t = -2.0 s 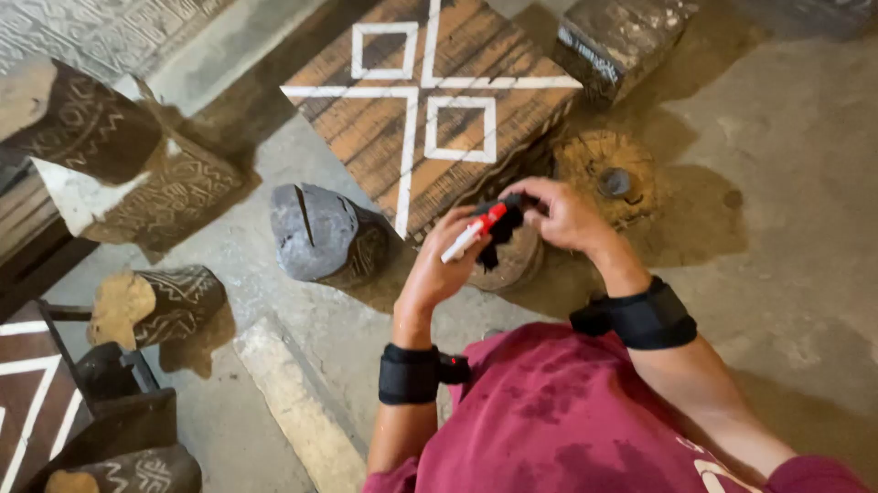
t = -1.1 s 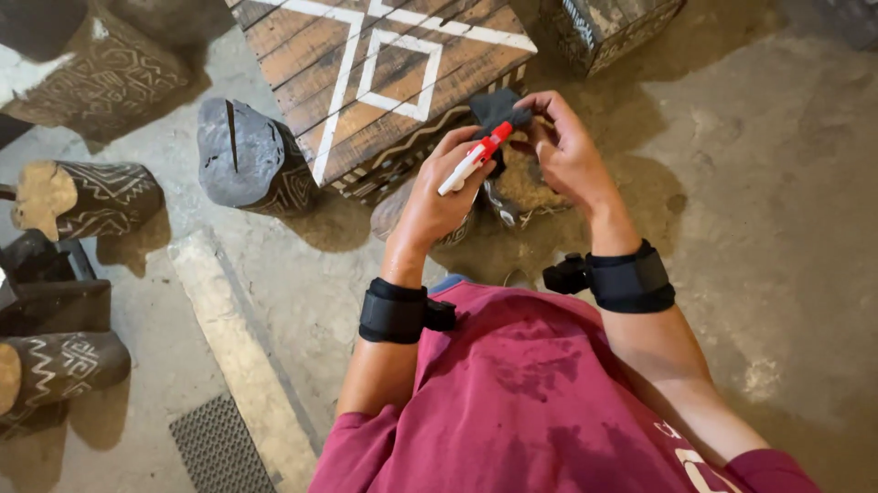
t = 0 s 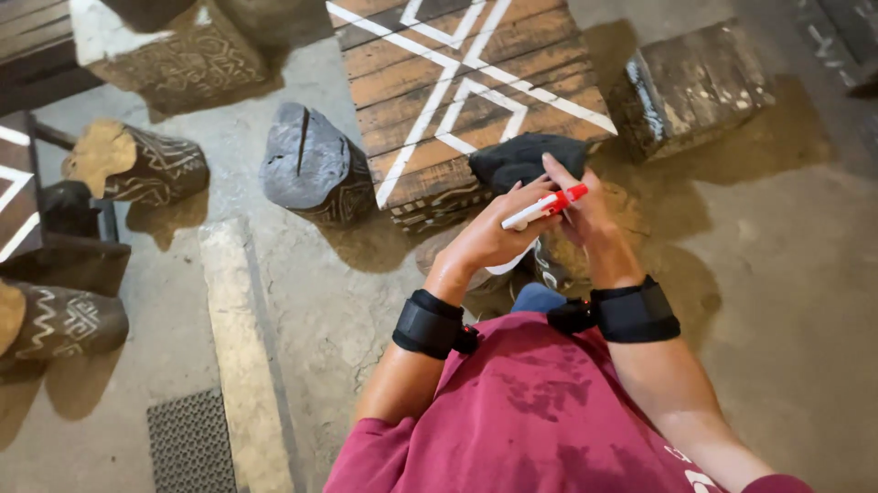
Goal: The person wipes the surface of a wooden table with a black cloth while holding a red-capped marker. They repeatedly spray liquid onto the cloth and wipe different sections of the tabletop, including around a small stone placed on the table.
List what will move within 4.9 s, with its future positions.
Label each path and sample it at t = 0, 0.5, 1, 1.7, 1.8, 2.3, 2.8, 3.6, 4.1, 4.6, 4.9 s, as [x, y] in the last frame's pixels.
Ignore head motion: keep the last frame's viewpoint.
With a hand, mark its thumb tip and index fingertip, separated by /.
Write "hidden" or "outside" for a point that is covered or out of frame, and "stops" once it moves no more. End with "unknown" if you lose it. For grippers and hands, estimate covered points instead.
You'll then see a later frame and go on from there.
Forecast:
white spray bottle with red nozzle: [538, 211] [470, 152] [491, 149] [446, 157] [444, 151] [484, 124] [478, 116] [438, 140] [429, 135] [430, 121] [446, 125]
black cloth with green underside: [528, 160] [554, 109] [551, 112] [529, 129] [529, 138] [542, 130] [529, 122] [452, 109] [437, 96] [499, 77] [463, 110]
left hand: [555, 226]/[564, 204] [492, 150]/[493, 136] [510, 143]/[505, 137] [460, 152]/[456, 143] [454, 144]/[449, 133] [492, 118]/[490, 117] [486, 111]/[477, 114] [448, 130]/[443, 135] [437, 128]/[434, 131] [438, 113]/[435, 115] [454, 116]/[450, 118]
right hand: [552, 154]/[542, 164] [577, 88]/[550, 97] [566, 100]/[552, 103] [545, 115]/[521, 114] [543, 127]/[524, 125] [550, 126]/[548, 118] [533, 121]/[528, 115] [440, 138]/[433, 112] [429, 124]/[421, 102] [480, 96]/[483, 74] [459, 138]/[451, 116]

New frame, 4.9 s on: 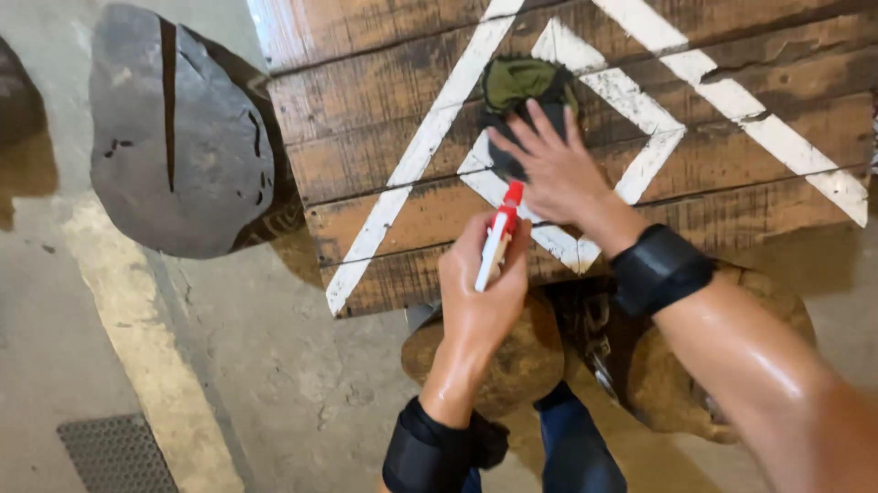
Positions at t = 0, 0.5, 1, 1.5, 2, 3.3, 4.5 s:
white spray bottle with red nozzle: [497, 241] [524, 267] [561, 264] [540, 317] [483, 329] [545, 334] [517, 346]
black cloth with green underside: [528, 110] [626, 86] [703, 132] [651, 127] [641, 109] [691, 148] [586, 192]
left hand: [523, 223]/[510, 218] [552, 256]/[538, 247] [594, 260]/[570, 257] [581, 309]/[544, 297] [511, 317]/[488, 309] [579, 327]/[560, 316] [551, 343]/[525, 341]
right hand: [507, 180]/[495, 120] [568, 155]/[570, 99] [714, 145]/[701, 110] [575, 164]/[594, 116] [594, 134]/[609, 78] [640, 177]/[670, 126] [532, 252]/[541, 211]

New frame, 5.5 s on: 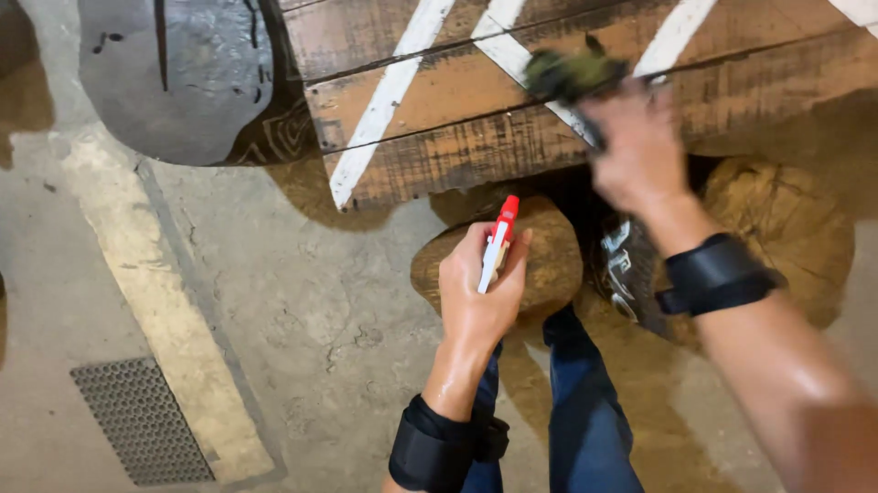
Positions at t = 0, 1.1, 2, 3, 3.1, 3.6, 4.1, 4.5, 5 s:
white spray bottle with red nozzle: [497, 248] [633, 310] outside hidden hidden hidden hidden hidden hidden
black cloth with green underside: [576, 82] [676, 98] outside hidden hidden hidden hidden hidden hidden
left hand: [526, 236]/[508, 238] [683, 289]/[654, 281] outside unknown
right hand: [604, 158]/[586, 104] [659, 157]/[666, 112] outside outside outside unknown

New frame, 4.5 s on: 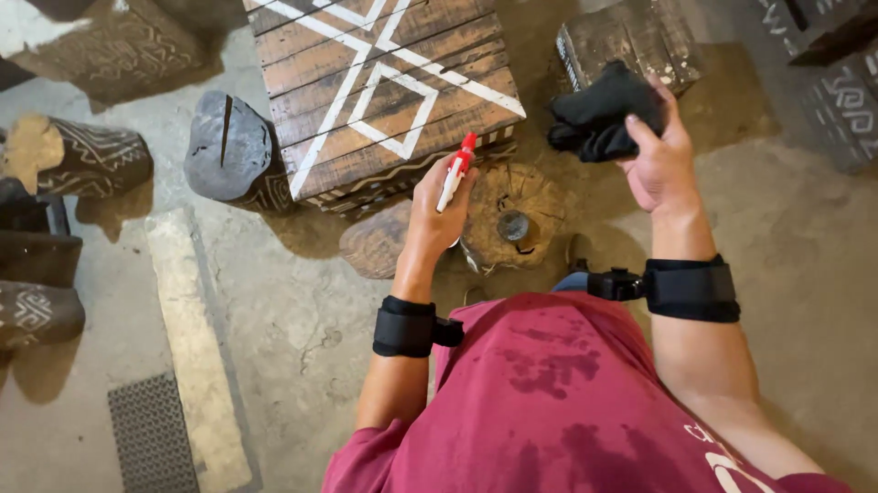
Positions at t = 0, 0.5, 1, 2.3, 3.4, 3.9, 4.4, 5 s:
white spray bottle with red nozzle: [456, 175] [528, 131] [495, 136] [472, 47] [444, 77] [421, 94] [415, 94] [419, 105]
black cloth with green underside: [606, 114] [658, 31] [584, 66] [518, 23] [487, 36] [479, 30] [474, 42] [413, 68]
left hand: [472, 171]/[463, 156] [548, 114]/[540, 103] [514, 126]/[504, 116] [478, 35]/[473, 38] [455, 64]/[448, 76] [428, 83]/[424, 89] [419, 82]/[420, 87] [423, 93]/[423, 98]
right hand: [630, 120]/[649, 75] [693, 16]/outside [605, 69]/[595, 42] [533, 12]/[520, 12] [472, 49]/[484, 31] [467, 49]/[471, 29] [459, 65]/[462, 48] [410, 88]/[399, 77]

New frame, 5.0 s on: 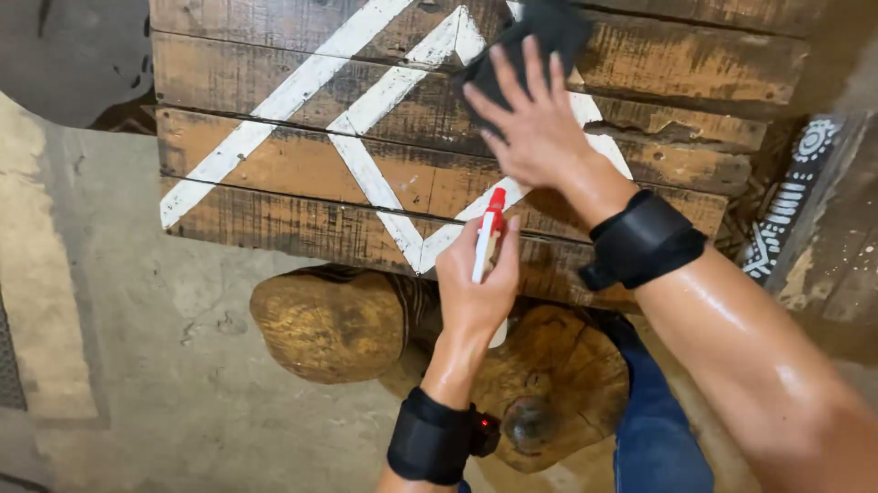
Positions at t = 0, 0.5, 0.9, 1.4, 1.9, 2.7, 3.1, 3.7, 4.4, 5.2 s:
white spray bottle with red nozzle: [488, 240] [463, 171] [472, 166] [515, 202] [577, 250] [470, 298] [421, 294] [503, 334] [554, 369] [595, 335]
black cloth with green underside: [525, 62] [540, 8] [546, 32] [719, 80] [780, 133] [673, 123] [472, 125] [739, 163] [700, 217] [716, 246]
left hand: [515, 221]/[506, 222] [492, 154]/[478, 165] [498, 153]/[485, 152] [544, 185]/[527, 187] [604, 250]/[579, 247] [508, 291]/[480, 286] [453, 288]/[435, 281] [538, 342]/[514, 335] [600, 365]/[571, 358] [628, 336]/[598, 327]
right hand: [494, 110]/[484, 63] [471, 66]/[473, 6] [501, 100]/[501, 48] [642, 111]/[685, 59] [836, 163]/[805, 127] [586, 117]/[621, 68] [438, 174]/[437, 120] [695, 191]/[714, 152] [727, 227]/[759, 188] [701, 254]/[731, 236]

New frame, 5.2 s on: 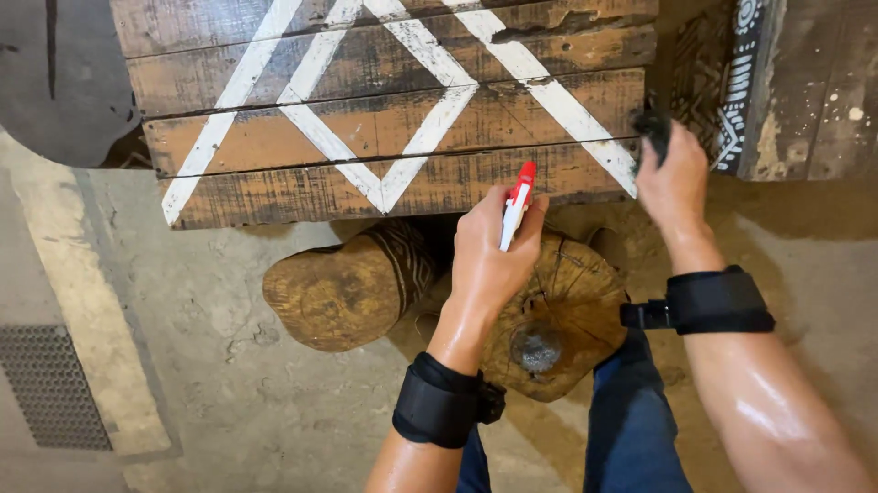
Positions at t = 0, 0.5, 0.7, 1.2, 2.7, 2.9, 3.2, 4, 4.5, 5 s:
white spray bottle with red nozzle: [517, 210] [526, 197] [510, 204] [407, 233] [378, 270] [408, 270] [478, 253] outside outside outside
black cloth with green underside: [653, 133] [685, 122] [700, 109] [462, 98] [377, 169] [417, 177] [573, 156] [613, 280] outside outside
left hand: [543, 200]/[520, 203] [556, 196]/[528, 189] [539, 197]/[509, 194] [435, 226]/[418, 224] [403, 258]/[392, 246] [432, 258]/[422, 253] [507, 245]/[488, 242] outside outside outside
right hand: [640, 143]/[667, 121] [710, 125]/[722, 109] [695, 117]/[704, 110] [431, 139]/[439, 95] [385, 219]/[357, 181] [432, 229]/[404, 193] [565, 204]/[558, 161] [665, 294]/[672, 254] outside outside

